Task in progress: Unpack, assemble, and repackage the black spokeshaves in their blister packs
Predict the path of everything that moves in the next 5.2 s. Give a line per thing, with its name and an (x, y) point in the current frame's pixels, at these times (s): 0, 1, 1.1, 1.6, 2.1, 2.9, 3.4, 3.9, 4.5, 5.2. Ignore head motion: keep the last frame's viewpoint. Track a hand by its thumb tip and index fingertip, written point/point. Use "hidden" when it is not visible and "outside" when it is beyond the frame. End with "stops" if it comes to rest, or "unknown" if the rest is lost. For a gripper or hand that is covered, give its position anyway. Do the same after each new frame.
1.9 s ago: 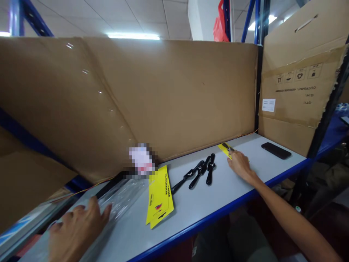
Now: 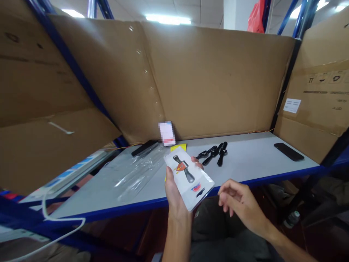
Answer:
white and yellow backing card: (188, 177) (180, 185) (177, 185) (200, 196) (190, 177) (181, 161) (175, 166) stops
black spokeshave: hidden hidden hidden (156, 174) (161, 179) (134, 196) (192, 152) (233, 145) (245, 140) (246, 143)
clear plastic blister shell: (188, 177) (179, 186) (176, 185) (164, 179) (165, 186) (140, 200) (189, 165) (206, 138) (213, 130) (153, 154)
left hand: (170, 165)/(190, 154) (161, 176)/(184, 163) (157, 177)/(180, 163) (151, 172)/(163, 167) (153, 172)/(163, 167) (119, 189)/(139, 174) (191, 146)/(196, 147) (209, 143)/(204, 140) (212, 138)/(212, 139) (154, 160)/(146, 158)
right hand: (219, 195)/(220, 200) (213, 201)/(204, 193) (209, 201)/(197, 200) (247, 222)/(231, 215) unknown

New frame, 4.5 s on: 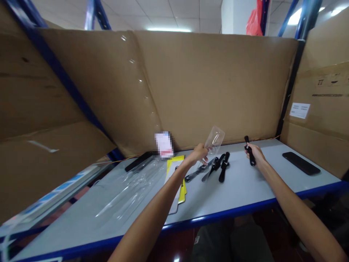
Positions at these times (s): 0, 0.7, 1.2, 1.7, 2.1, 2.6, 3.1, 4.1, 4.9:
stack of yellow backing cards: (182, 185) (182, 185) (182, 185) (182, 185) (182, 185) (182, 185) (182, 186) (191, 163) (191, 163)
white and yellow backing card: (173, 178) (173, 178) (173, 178) (173, 178) (173, 178) (173, 178) (173, 190) (158, 179) (158, 179)
black spokeshave: (250, 151) (251, 153) (250, 155) (259, 143) (271, 142) (262, 143) (243, 160) (238, 167) (237, 166)
clear plastic blister shell: (214, 141) (148, 171) (140, 171) hidden hidden hidden hidden hidden hidden
stack of clear blister shells: (130, 192) (130, 192) (132, 186) (188, 153) (246, 144) (249, 141) (248, 142) (249, 142) (255, 142)
black spokeshave: (224, 167) (224, 167) (224, 167) (224, 167) (224, 167) (224, 167) (224, 167) (224, 167) (220, 161)
black spokeshave: (215, 167) (215, 167) (215, 167) (215, 167) (215, 167) (215, 167) (215, 167) (215, 167) (214, 160)
black spokeshave: (202, 170) (202, 170) (202, 170) (202, 170) (202, 170) (202, 170) (202, 170) (202, 170) (209, 160)
left hand: (213, 149)/(213, 150) (149, 177)/(141, 174) (138, 183)/(133, 174) (174, 163)/(173, 154) (238, 145)/(238, 140) (235, 147)/(237, 137) (192, 167)/(191, 163) (202, 167)/(201, 158) (217, 165)/(213, 157)
right hand: (247, 144)/(246, 146) (247, 148)/(246, 150) (246, 150)/(245, 152) (260, 135)/(256, 140) (276, 133)/(270, 137) (262, 133)/(259, 138) (236, 158)/(237, 159) (244, 152)/(237, 138) (236, 169)/(245, 167)

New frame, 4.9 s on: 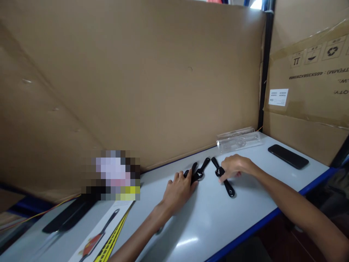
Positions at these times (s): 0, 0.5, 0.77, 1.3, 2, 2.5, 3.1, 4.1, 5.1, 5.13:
black spokeshave: (221, 175) (209, 179) (200, 186) (193, 183) (198, 178) (194, 186) (190, 184) (190, 184) stops
black spokeshave: (200, 173) (174, 173) stops
black spokeshave: (192, 173) (163, 172) (159, 184) stops
black spokeshave: (185, 175) (162, 188) (148, 196) stops
left hand: (195, 180)/(191, 170) (172, 181)/(168, 170) (195, 195)/(191, 194) (185, 193)/(186, 194) (187, 195)/(190, 194) (183, 194)/(186, 201) stops
right hand: (220, 181)/(229, 176) (221, 175)/(218, 176) (209, 176)/(206, 179) (192, 185)/(199, 189) (192, 183)/(196, 190) (199, 184)/(194, 188) (197, 184)/(188, 184) (196, 185)/(188, 185) (192, 183)/(193, 184) (192, 184)/(194, 185)

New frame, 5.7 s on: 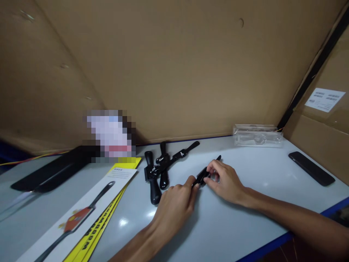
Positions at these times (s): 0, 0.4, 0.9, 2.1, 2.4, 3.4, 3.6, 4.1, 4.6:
black spokeshave: (202, 175) (201, 175) (200, 176) (199, 172) (201, 172) (204, 170) (210, 179) (226, 151) (227, 148)
steel spokeshave blade: hidden hidden hidden (201, 173) (203, 173) (212, 170) stops
left hand: (195, 184)/(194, 187) (194, 184)/(194, 188) (193, 184)/(193, 187) (192, 180)/(192, 188) (195, 179)/(192, 187) (201, 178)/(196, 189) (205, 181)/(199, 191) (171, 163)/(170, 160) (170, 166)/(171, 161)
right hand: (207, 179)/(208, 175) (209, 177)/(207, 177) (207, 179)/(205, 181) (212, 179)/(213, 182) (213, 169)/(212, 172) (223, 161)/(215, 153) (223, 176)/(220, 176) (229, 155)/(235, 159) (234, 151)/(235, 151)

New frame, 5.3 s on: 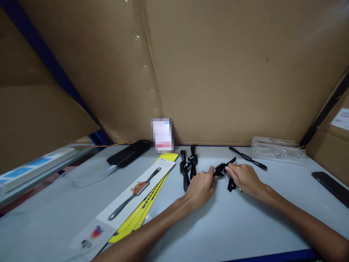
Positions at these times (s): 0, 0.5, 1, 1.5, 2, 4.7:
black spokeshave: (220, 170) (223, 161) (223, 163) (226, 166) (227, 166) (223, 167)
left hand: (214, 177)/(215, 177) (217, 173)/(218, 175) (217, 174)/(216, 179) (217, 179)/(218, 182) (216, 182)/(219, 184) unknown
right hand: (228, 167)/(231, 174) (225, 162)/(231, 178) (226, 166)/(230, 177) (227, 168)/(230, 174) (229, 168)/(232, 174) (232, 174)/(224, 181)

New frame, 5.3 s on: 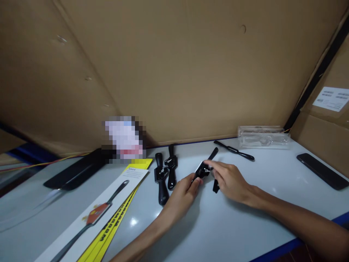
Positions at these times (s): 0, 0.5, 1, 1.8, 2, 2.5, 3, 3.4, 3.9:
left hand: (202, 177)/(201, 187) (203, 178)/(201, 187) (197, 183)/(198, 187) stops
right hand: (218, 174)/(206, 176) (216, 170)/(209, 173) (208, 174)/(211, 176) (213, 175)/(207, 178) (209, 176)/(208, 176) (212, 178)/(209, 179) (215, 179)/(206, 182) (209, 178)/(208, 179) (212, 179)/(207, 178)

